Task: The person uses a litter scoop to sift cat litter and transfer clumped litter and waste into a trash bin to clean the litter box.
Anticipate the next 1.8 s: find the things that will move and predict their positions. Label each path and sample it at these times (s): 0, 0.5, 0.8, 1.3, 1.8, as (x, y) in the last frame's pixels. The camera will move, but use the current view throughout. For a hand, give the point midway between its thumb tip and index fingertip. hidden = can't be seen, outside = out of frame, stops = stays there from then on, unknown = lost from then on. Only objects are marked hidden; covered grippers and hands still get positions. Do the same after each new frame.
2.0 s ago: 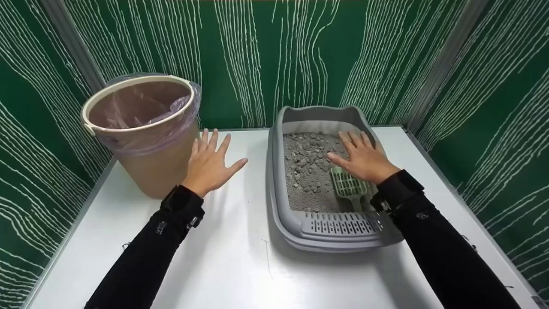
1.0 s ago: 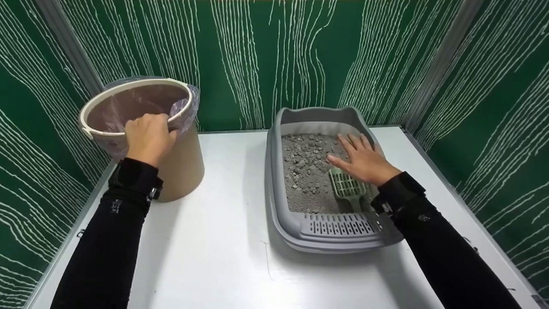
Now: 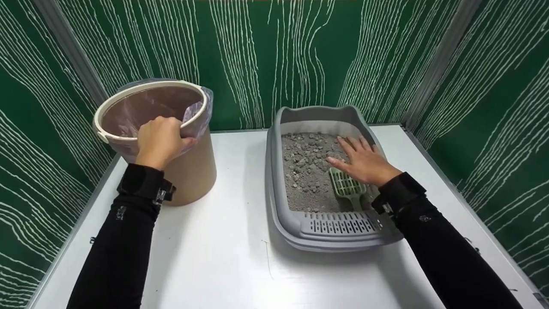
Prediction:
beige trash bin with plastic liner: (160, 142) (177, 147) (191, 150) stops
left hand: (198, 138) (218, 145) (234, 149) stops
right hand: (344, 146) (345, 146) (343, 145) (362, 190) (362, 195)

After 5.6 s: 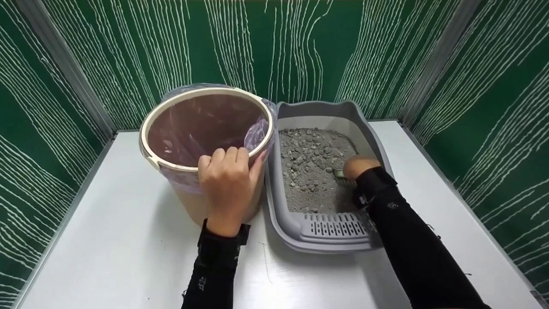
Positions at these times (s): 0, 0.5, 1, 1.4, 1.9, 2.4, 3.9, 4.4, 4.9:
green slotted litter scoop: (341, 173) (342, 160) (343, 148) (341, 142) (338, 140) (334, 138) (329, 138) stops

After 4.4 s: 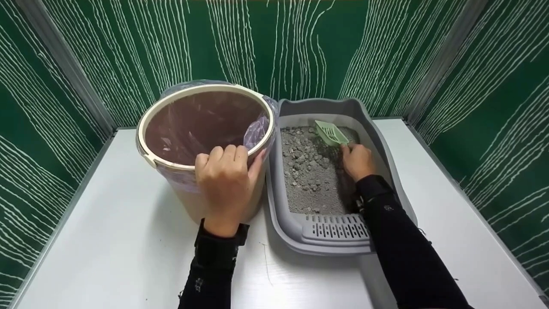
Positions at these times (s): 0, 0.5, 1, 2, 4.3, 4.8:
green slotted litter scoop: (332, 135) (333, 137) (334, 134) (250, 91) hidden hidden
right hand: (355, 149) (354, 148) (354, 145) (286, 103) unknown

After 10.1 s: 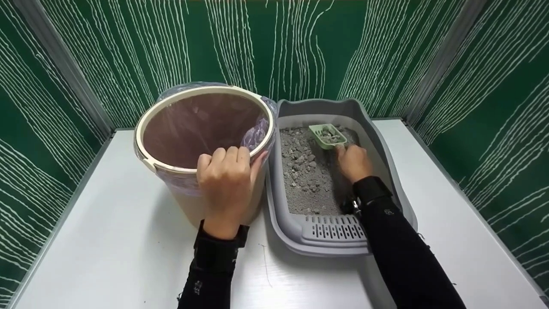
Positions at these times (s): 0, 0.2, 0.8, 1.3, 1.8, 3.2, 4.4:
green slotted litter scoop: (329, 136) (329, 136) (327, 138) (324, 137) (327, 138) (305, 76) (225, 101)
right hand: (352, 149) (352, 146) (350, 148) (349, 151) (352, 151) (336, 88) (264, 102)

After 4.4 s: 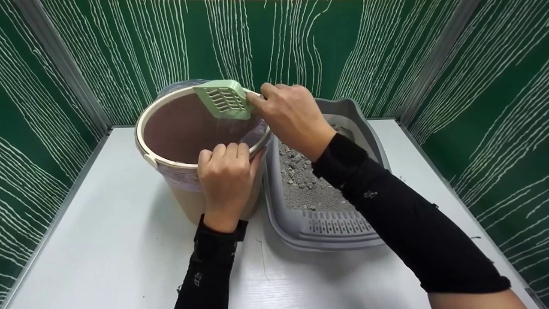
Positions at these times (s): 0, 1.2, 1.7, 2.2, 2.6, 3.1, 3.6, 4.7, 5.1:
green slotted litter scoop: (226, 100) (323, 191) (315, 178) (313, 166) (315, 161) (317, 141) stops
right hand: (264, 101) (350, 181) (346, 177) (337, 174) (332, 168) (337, 153) (342, 151) stops

